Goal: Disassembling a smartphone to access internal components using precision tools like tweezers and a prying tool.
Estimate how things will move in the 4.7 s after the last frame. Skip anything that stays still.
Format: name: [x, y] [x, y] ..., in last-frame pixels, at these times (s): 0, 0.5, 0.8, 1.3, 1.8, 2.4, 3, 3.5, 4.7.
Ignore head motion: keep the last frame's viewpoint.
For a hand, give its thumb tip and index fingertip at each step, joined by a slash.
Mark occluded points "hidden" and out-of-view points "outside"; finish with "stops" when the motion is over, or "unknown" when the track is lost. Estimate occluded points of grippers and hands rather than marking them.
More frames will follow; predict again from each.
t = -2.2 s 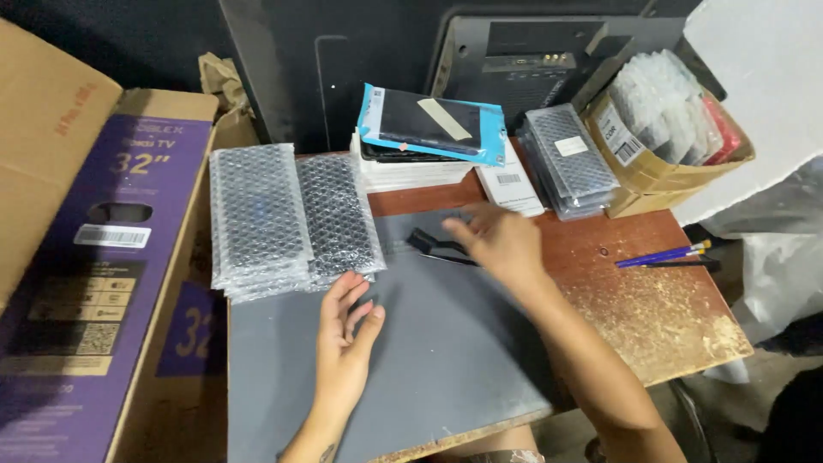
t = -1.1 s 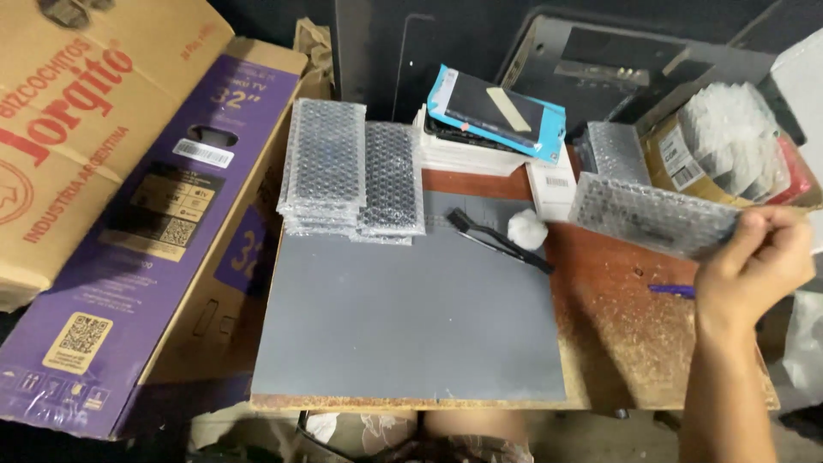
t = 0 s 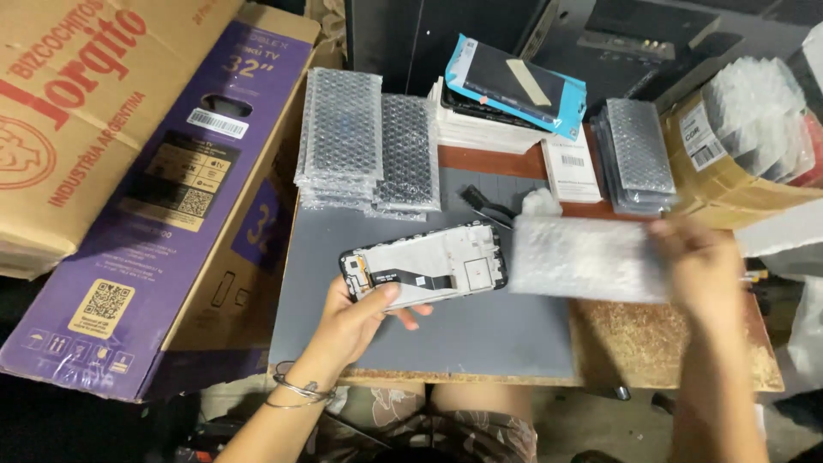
bubble wrap pouch with label: [592, 258] [471, 273] stops
smartphone screen assembly: [423, 266] [455, 216] [455, 219] [433, 250] [433, 245] [449, 261] [459, 286] [457, 295] [469, 292]
metal tweezers: [495, 224] [495, 224] [495, 224] [495, 224] [498, 215] [526, 229] [536, 219] [537, 245] [519, 255]
left hand: [400, 288]/[413, 289] [441, 236]/[437, 223] [438, 232]/[431, 217] [456, 260]/[460, 242] [455, 268]/[461, 253] [458, 277]/[453, 275] [463, 288]/[470, 270] [462, 295]/[466, 280] [450, 305]/[483, 280]
right hand: [651, 229]/[646, 235] [500, 230]/[494, 221] [497, 234]/[493, 220] [477, 271]/[481, 266] [496, 218]/[499, 210] [533, 221]/[519, 209] [522, 233]/[515, 234] [509, 254]/[513, 240] [498, 263]/[494, 268]

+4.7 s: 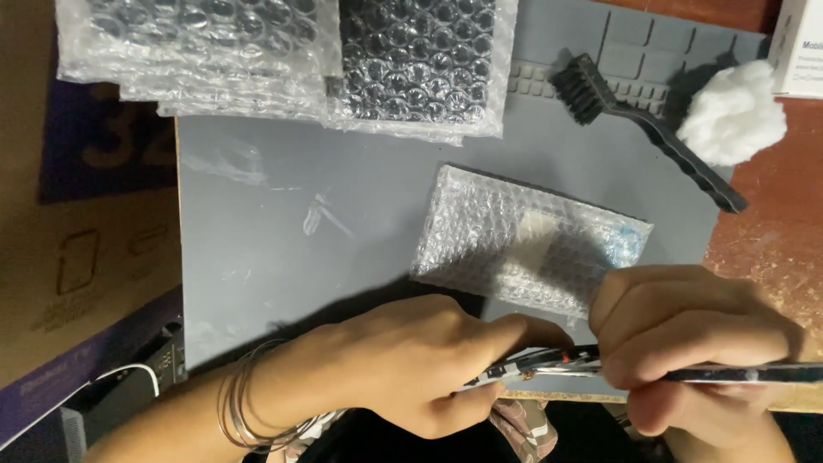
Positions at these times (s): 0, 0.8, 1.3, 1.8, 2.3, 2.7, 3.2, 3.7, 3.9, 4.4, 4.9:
metal tweezers: [688, 373] [688, 401] [688, 408] [672, 404] [659, 396] [656, 394] [655, 396] [656, 397] [657, 386] [669, 364] [655, 381]
left hand: [487, 387]/[563, 339] [492, 389]/[558, 339] [494, 395]/[565, 352] [491, 396]/[561, 350] [499, 398]/[561, 347] [499, 397]/[559, 345] [501, 395]/[558, 349] [494, 391]/[557, 346] [493, 390]/[559, 347] [498, 394]/[558, 349] [499, 394]/[560, 352]
right hand: [630, 406]/[608, 375] [586, 417]/[584, 403] [647, 407]/[646, 419] [636, 415]/[624, 408] [624, 397]/[624, 404] [606, 401]/[614, 407] [621, 409]/[616, 398] [621, 415]/[611, 396] [609, 408]/[619, 391] [634, 395]/[618, 380] [606, 409]/[603, 378]

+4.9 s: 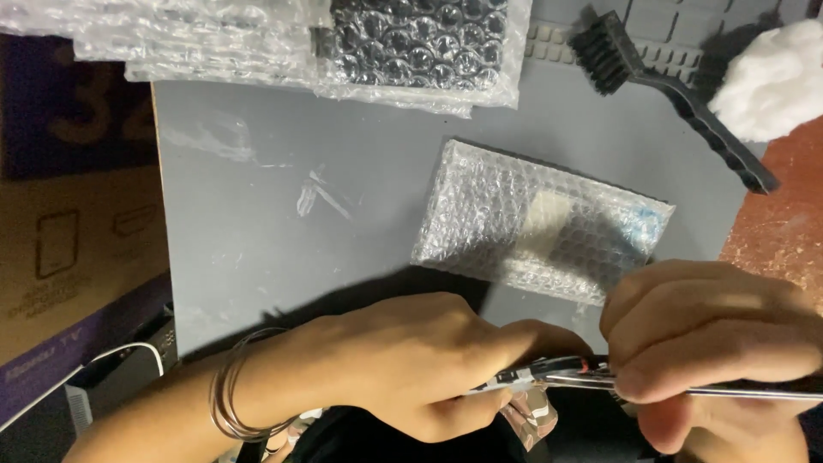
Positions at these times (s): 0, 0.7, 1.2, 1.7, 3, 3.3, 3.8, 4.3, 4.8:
metal tweezers: [688, 388] [693, 362] [690, 353] [706, 371] [682, 338] [682, 342] [693, 347] [674, 365] [676, 371]
left hand: [508, 392]/[576, 349] [496, 401]/[557, 339] [502, 404]/[566, 349] [502, 406]/[571, 358] [500, 399]/[552, 339] [502, 403]/[551, 347] [505, 404]/[546, 349] [486, 387]/[550, 346] [484, 393]/[551, 347]
right hand: [629, 415]/[625, 380] [634, 405]/[610, 361] [640, 399]/[615, 362] [674, 422]/[637, 374] [636, 368]/[599, 343] [638, 371]/[601, 349] [659, 380]/[621, 358] [639, 407]/[613, 362] [651, 409]/[619, 371]

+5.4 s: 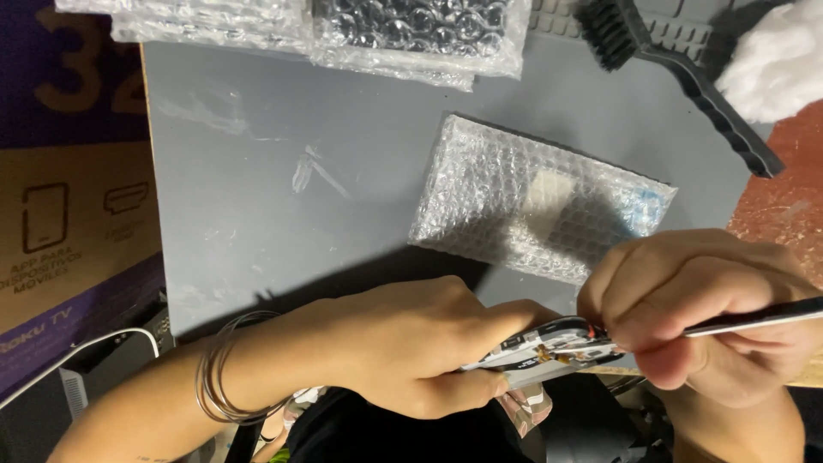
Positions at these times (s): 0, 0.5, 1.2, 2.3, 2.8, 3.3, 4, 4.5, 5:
smartphone screen assembly: [538, 352] [538, 353] [503, 374] [495, 313] [496, 318] [502, 334] [512, 373] [524, 401] hidden
metal tweezers: [701, 329] [697, 334] [811, 357] [668, 333] [660, 371] [757, 391] [821, 381] outside hidden
left hand: [503, 384]/[552, 328] [502, 384]/[547, 334] [504, 400]/[544, 341] [534, 331]/[551, 198] [529, 344]/[558, 231] [538, 367]/[559, 259] [530, 389]/[513, 354] [535, 423]/[529, 363] unknown
right hand: [662, 362]/[624, 335] [659, 365]/[624, 344] [737, 410]/[673, 371] [569, 380]/[545, 350] [569, 416]/[548, 384] [642, 423]/[615, 402] [726, 398]/[690, 361] [726, 438]/[674, 373] unknown

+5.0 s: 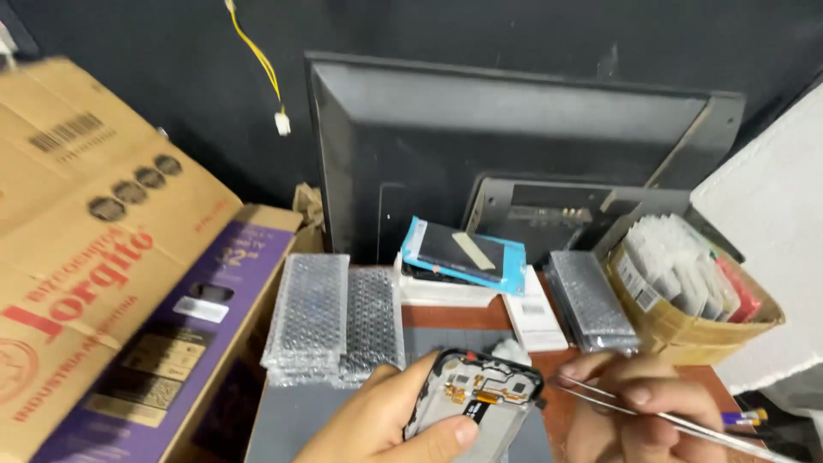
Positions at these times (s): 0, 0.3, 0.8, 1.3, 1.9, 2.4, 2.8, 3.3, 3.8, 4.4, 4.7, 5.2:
smartphone screen assembly: [471, 414] [487, 421] [514, 398] [520, 400] [528, 393] [529, 387] [526, 386] [523, 392] [526, 398] [580, 392] stops
metal tweezers: [682, 423] [639, 448] [674, 436] outside [682, 426] [660, 418] [641, 416] [659, 410] [648, 407] [646, 437] [611, 429] [618, 433]
left hand: [475, 412]/[486, 370] [507, 429]/[479, 364] [514, 422]/[515, 340] [521, 426]/[521, 337] [544, 413]/[518, 329] [537, 406]/[514, 328] [531, 408]/[511, 313] [533, 409]/[528, 310] [535, 419]/[527, 304] [513, 389]/[598, 351] [507, 384]/[592, 345] [503, 398]/[596, 347]
right hand: [661, 423]/[627, 395] outside/[642, 430] outside/[688, 430] outside/[707, 448] outside/[720, 424] [656, 426]/[689, 419] [623, 424]/[662, 414] [658, 447]/[668, 408] [636, 431]/[653, 402] outside outside/[649, 455] outside/[657, 459]

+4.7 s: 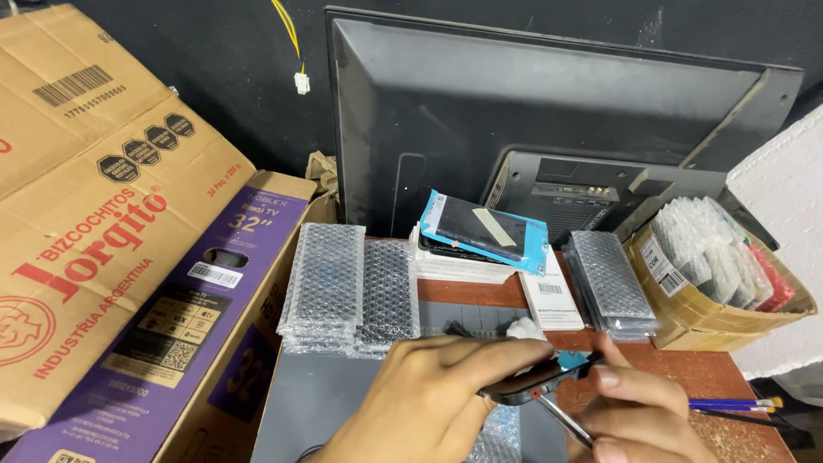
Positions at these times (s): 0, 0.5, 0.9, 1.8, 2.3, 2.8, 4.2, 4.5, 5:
smartphone screen assembly: [534, 378] [535, 380] [540, 385] [535, 377] [513, 363] [510, 357] [513, 371] [502, 358] [501, 393]
metal tweezers: [572, 426] [576, 425] [586, 429] [623, 437] [564, 443] [562, 440] [637, 437] [655, 425] [624, 424]
left hand: [484, 383]/[541, 343] [482, 397]/[544, 345] [498, 403]/[549, 353] [483, 371]/[546, 351] [462, 363]/[531, 337] [465, 357]/[528, 335] [481, 361]/[524, 345] [498, 370]/[515, 343] [505, 400]/[506, 385]
right hand: outside/[604, 446] outside/[608, 445] outside/[622, 447] outside/[641, 449] outside/[597, 445] [602, 462]/[590, 435] [654, 462]/[654, 436] [660, 439]/[640, 402] [621, 441]/[616, 408]

